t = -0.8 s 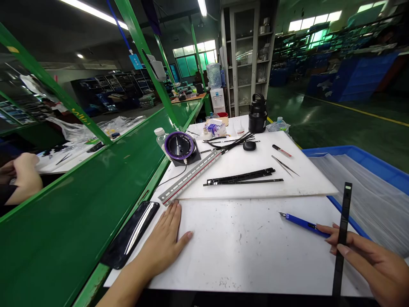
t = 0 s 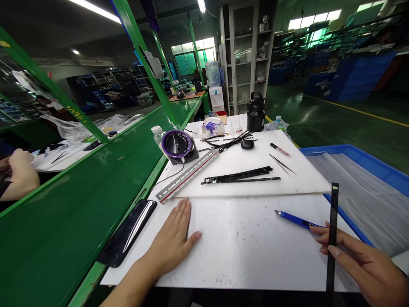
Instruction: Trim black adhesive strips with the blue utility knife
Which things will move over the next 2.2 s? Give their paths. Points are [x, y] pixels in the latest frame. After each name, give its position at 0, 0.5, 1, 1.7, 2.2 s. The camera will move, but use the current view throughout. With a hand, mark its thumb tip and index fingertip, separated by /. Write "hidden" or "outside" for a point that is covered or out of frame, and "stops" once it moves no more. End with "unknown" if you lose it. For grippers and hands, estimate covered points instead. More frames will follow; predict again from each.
left hand: [200, 234]/[193, 203] [218, 235]/[207, 202] [238, 245]/[227, 206] [243, 243]/[241, 206] [237, 257]/[254, 223]
right hand: [326, 245]/[315, 234] [325, 247]/[312, 236] [324, 245]/[313, 243] stops

